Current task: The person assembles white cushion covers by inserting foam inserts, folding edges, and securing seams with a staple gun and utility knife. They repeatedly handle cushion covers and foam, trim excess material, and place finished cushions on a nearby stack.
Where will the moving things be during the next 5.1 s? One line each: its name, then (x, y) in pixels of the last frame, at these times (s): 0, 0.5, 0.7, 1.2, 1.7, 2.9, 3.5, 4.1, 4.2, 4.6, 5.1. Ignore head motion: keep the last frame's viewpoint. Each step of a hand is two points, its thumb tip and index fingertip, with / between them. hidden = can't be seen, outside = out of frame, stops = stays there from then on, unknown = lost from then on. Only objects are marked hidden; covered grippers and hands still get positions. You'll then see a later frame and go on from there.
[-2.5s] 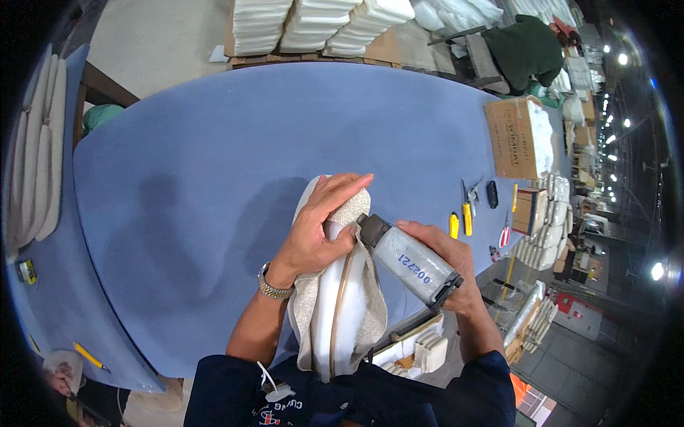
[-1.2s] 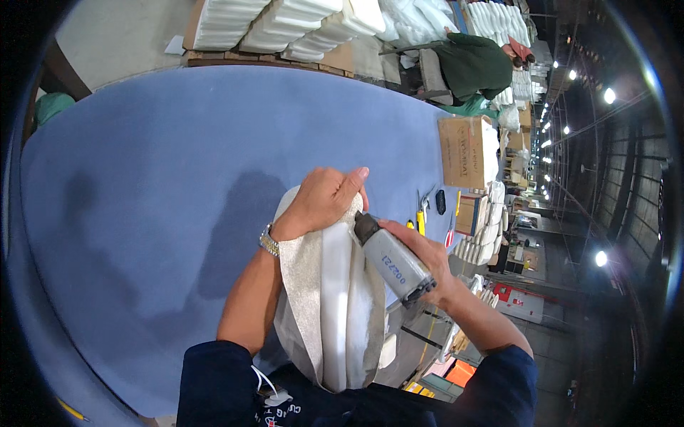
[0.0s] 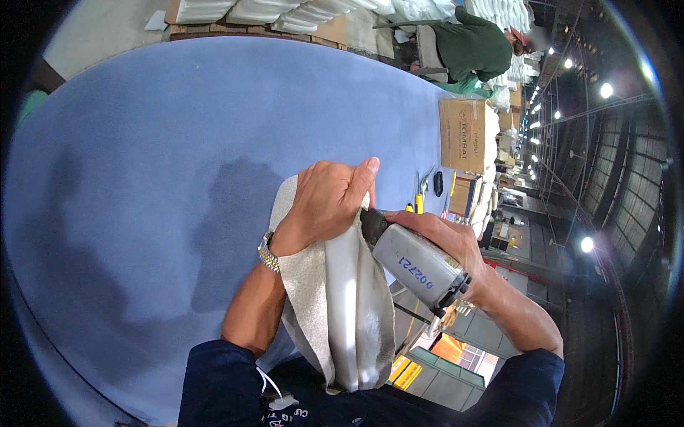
beige fabric-covered cushion: (337, 288) (335, 300) (324, 305) (313, 363) (432, 392) outside (421, 395) outside (324, 426) (287, 402) outside
silver pneumatic staple gun: (417, 263) (393, 238) (398, 236) (373, 249) stops
left hand: (376, 163)/(360, 204) (366, 158)/(353, 194) (344, 155)/(335, 193) (335, 347)/(268, 313) (443, 402)/(449, 417) outside (435, 401)/(461, 419) outside outside outside (279, 423)/outside
right hand: (406, 285)/(392, 214) (396, 269)/(389, 209) (393, 261)/(403, 226) (353, 264)/(361, 247) (492, 342)/(483, 337) outside (486, 322)/(420, 365) outside/(304, 422) (307, 381)/(278, 371) (303, 260)/(274, 276) outside

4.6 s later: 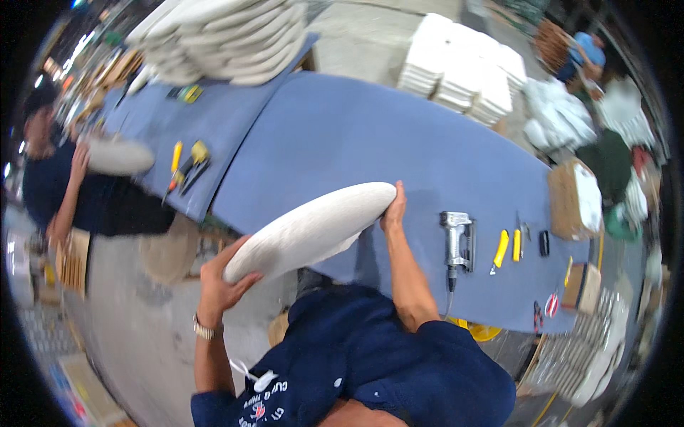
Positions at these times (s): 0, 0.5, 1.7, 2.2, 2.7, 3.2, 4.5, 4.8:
beige fabric-covered cushion: (312, 230) (338, 161) (272, 151) (293, 158) (316, 158) (356, 194) (385, 209) (397, 185)
silver pneumatic staple gun: (457, 239) (457, 239) (457, 239) (464, 242) (494, 230) stops
left hand: (260, 276)/(244, 239) (301, 196)/(294, 164) (265, 89)/(279, 106) (236, 85)/(261, 104) (274, 85)/(291, 103) (408, 108)/(406, 132) (445, 157)/(444, 165) (422, 131)/(408, 149)
right hand: (402, 179)/(381, 185) (381, 104)/(378, 111) (278, 176)/(300, 145) (436, 250)/(454, 240) (475, 232)/(489, 226) (417, 256)/(423, 254) (449, 232)/(440, 218) (437, 213)/(418, 219)

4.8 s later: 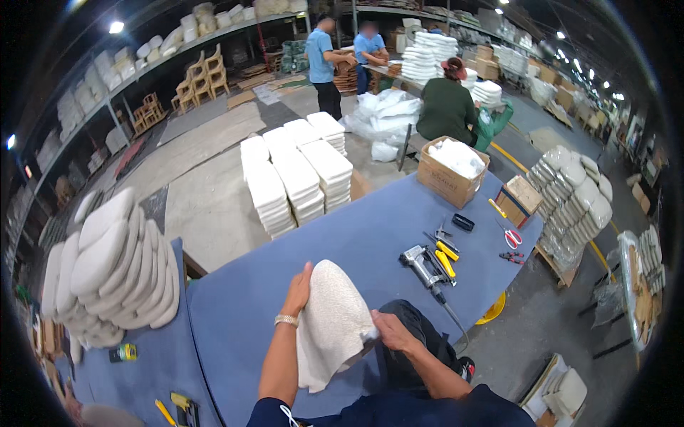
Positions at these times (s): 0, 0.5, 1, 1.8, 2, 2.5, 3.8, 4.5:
beige fabric-covered cushion: (331, 320) (365, 353) (351, 348) (348, 347) (350, 330) (364, 343) (354, 329) (364, 336)
tuft of white fiber padding: hidden hidden hidden hidden hidden hidden (406, 324) (367, 310)
left hand: (311, 269)/(314, 287) (333, 349)/(327, 363) (342, 350)/(350, 348) (336, 320)/(335, 316) (328, 309)/(338, 305) (356, 272)/(354, 281) (326, 252)/(331, 268) (348, 250)/(342, 266)
right hand: (373, 313)/(367, 324) (412, 309)/(401, 321) (356, 290)/(361, 296) (335, 285)/(330, 277) (338, 260)/(334, 254) (366, 313)/(360, 301) (404, 306)/(411, 302) (352, 316)/(359, 314)

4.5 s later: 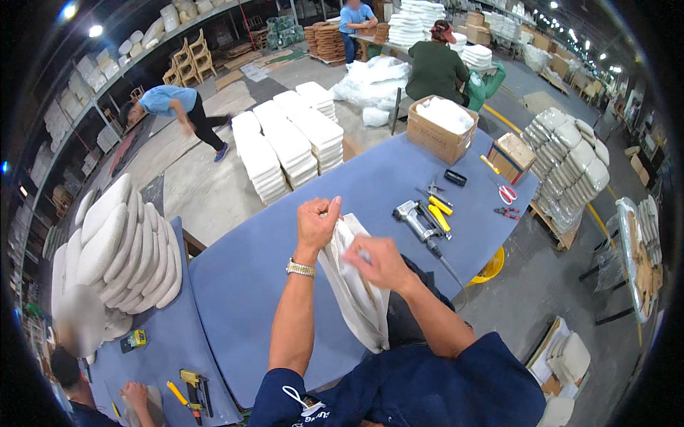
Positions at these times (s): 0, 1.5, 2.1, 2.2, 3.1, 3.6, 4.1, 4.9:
beige fabric-covered cushion: (358, 286) (336, 266) (331, 282) (349, 282) (348, 302) (341, 300) (324, 299) (305, 281)
left hand: (337, 199)/(332, 217) (299, 227)/(313, 238) (283, 213)/(298, 227) (302, 205)/(318, 224) (281, 239)/(290, 225) (285, 228)/(301, 240) (291, 251)/(289, 248) (281, 247)/(280, 243)
right hand: (343, 263)/(350, 261) (444, 142)/(454, 141) (419, 266)/(420, 262) (411, 243)/(408, 239) (298, 224)/(299, 229) (293, 230)/(296, 236) (293, 236)/(293, 242) (300, 245)/(296, 241)

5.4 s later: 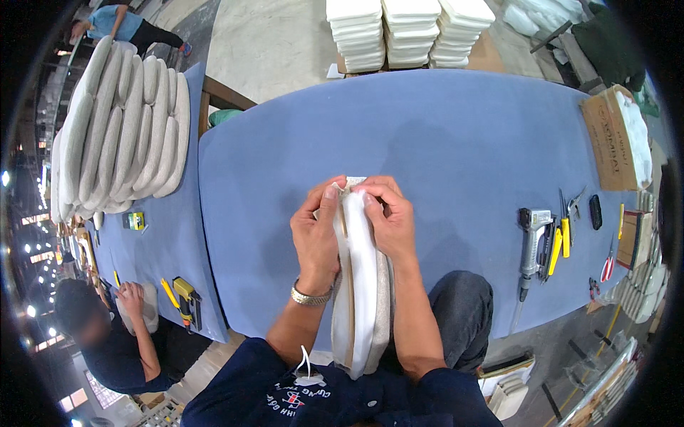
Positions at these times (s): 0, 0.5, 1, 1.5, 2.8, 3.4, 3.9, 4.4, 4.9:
beige fabric-covered cushion: (359, 278) (368, 280) (372, 281) (363, 288) (382, 284) (366, 283) (394, 293) (392, 285) (404, 290)
left hand: (333, 190)/(344, 184) (339, 194)/(347, 185) (346, 197)/(353, 187) (361, 223)/(366, 220) (376, 206)/(382, 190) (339, 221)/(357, 206) (377, 185)/(407, 180) (440, 179)/(423, 207) (445, 207)/(451, 207)
right hand: (365, 196)/(356, 192) (366, 198)/(371, 193) (369, 193)/(368, 187) (373, 209)/(373, 208) (406, 197)/(391, 203) (378, 201)/(367, 213) (440, 219)/(427, 227) (434, 220)/(420, 227) (452, 247)/(439, 250)

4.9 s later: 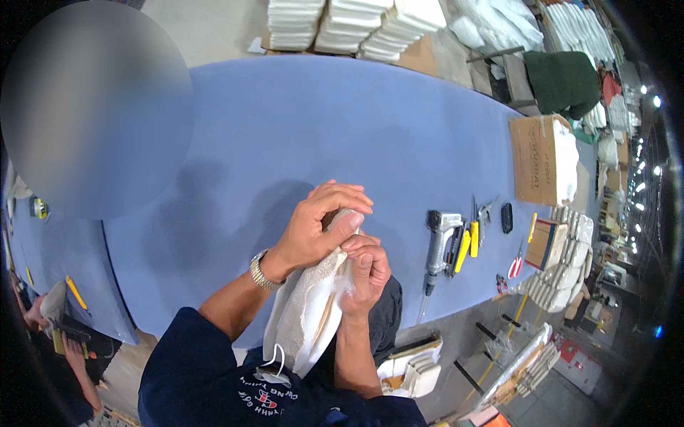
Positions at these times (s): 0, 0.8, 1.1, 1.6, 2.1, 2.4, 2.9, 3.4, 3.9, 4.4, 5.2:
beige fabric-covered cushion: (312, 297) (330, 276) (331, 279) (337, 271) (335, 267) (336, 260) (330, 264) (331, 247) (308, 279) (285, 300) (323, 423)
silver pneumatic staple gun: (444, 243) (443, 235) (467, 261) (422, 288) (422, 290) (417, 284) (414, 293) (406, 296) (391, 276) (423, 241) (407, 394)
left hand: (357, 212)/(363, 211) (370, 250)/(388, 211) (369, 252)/(388, 204) (364, 259)/(391, 205) (367, 260)/(389, 202) (363, 237)/(390, 204) (392, 206)/(360, 222) (388, 202)/(350, 217) (356, 173)/(348, 204) (313, 235)/(304, 192) (314, 426)/(299, 422)
right hand: (364, 254)/(348, 255) (439, 239)/(462, 218) (447, 268)/(461, 232) (418, 302)/(409, 247) (417, 294)/(402, 243) (416, 278)/(392, 234) (415, 281)/(387, 238) (400, 267)/(375, 228) (388, 291)/(388, 230) (396, 242)/(407, 217) outside/(347, 393)

